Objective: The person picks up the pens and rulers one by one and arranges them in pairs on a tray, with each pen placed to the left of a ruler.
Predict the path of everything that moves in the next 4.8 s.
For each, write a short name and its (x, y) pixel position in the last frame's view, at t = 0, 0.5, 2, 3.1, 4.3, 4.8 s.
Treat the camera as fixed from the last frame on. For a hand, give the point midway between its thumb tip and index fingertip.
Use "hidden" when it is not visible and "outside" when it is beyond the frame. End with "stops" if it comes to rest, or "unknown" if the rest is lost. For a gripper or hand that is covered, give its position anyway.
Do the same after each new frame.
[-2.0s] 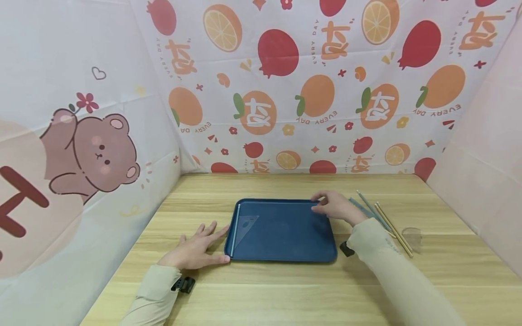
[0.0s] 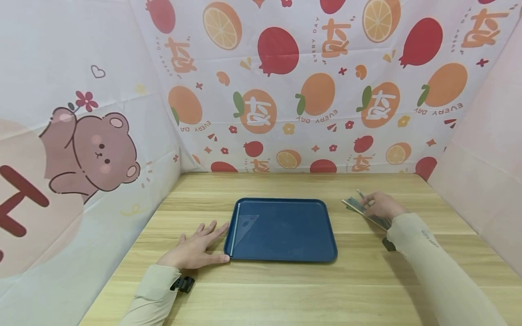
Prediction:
wooden pencil: (364, 215) (363, 214) (361, 214) (354, 220) (339, 221) (330, 220)
right hand: (351, 212) (351, 214) (351, 218) (341, 220) (324, 212) (314, 209)

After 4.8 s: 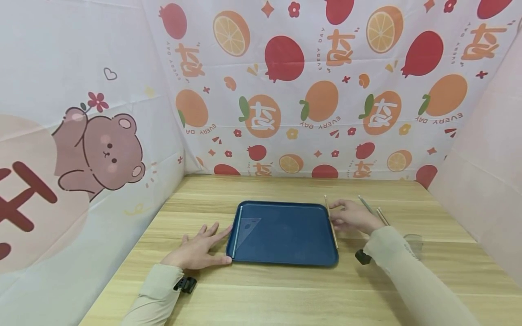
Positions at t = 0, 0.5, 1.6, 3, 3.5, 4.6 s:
wooden pencil: (331, 224) (322, 223) (297, 226) (276, 229) (267, 231) (260, 231)
right hand: (316, 213) (307, 212) (282, 215) (260, 219) (251, 222) (245, 222)

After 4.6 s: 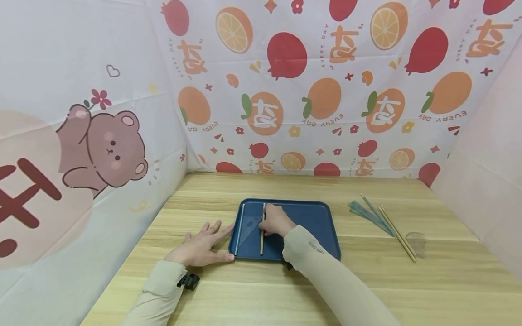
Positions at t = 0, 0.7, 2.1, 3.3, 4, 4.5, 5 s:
right hand: (247, 220) (247, 222) (271, 214) (311, 209) (329, 210) (349, 212) (367, 216)

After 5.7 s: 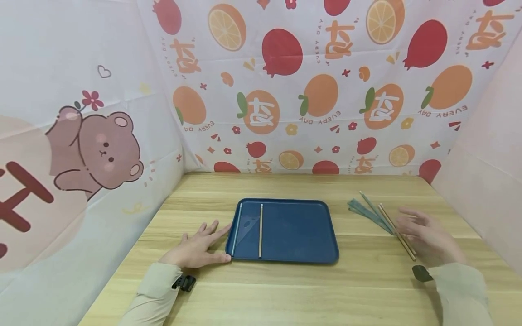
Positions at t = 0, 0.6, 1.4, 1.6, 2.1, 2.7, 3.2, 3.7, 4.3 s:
right hand: (385, 218) (401, 222) (406, 229) (406, 229) (406, 231) (410, 235) (410, 233) (411, 229) (411, 225)

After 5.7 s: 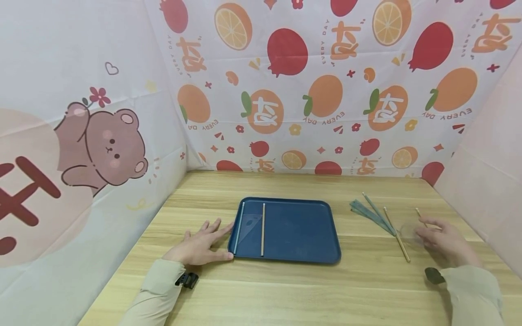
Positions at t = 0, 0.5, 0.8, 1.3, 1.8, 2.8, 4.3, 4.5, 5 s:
clear plastic protractor: (411, 235) (406, 231) (399, 228) (388, 224) (380, 222) (362, 220) (331, 212) (325, 213) (318, 214)
wooden pencil: (426, 225) (419, 223) (415, 225) (412, 236) (404, 234) stops
right hand: (408, 225) (397, 220) (393, 217) (381, 213) (374, 210) (355, 205) (320, 203) (316, 203) (306, 203)

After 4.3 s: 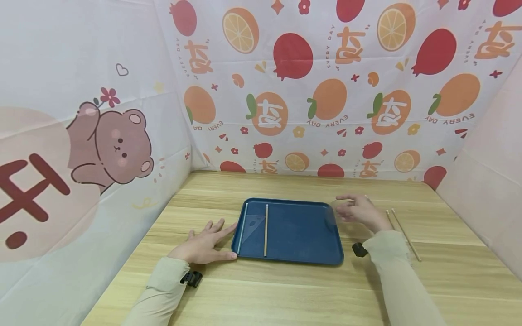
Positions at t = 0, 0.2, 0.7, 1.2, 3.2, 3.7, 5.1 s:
clear plastic protractor: (334, 214) (328, 214) (321, 215) (309, 216) (278, 227) stops
right hand: (324, 204) (319, 204) (309, 205) (298, 207) (267, 218) (267, 220) (274, 216)

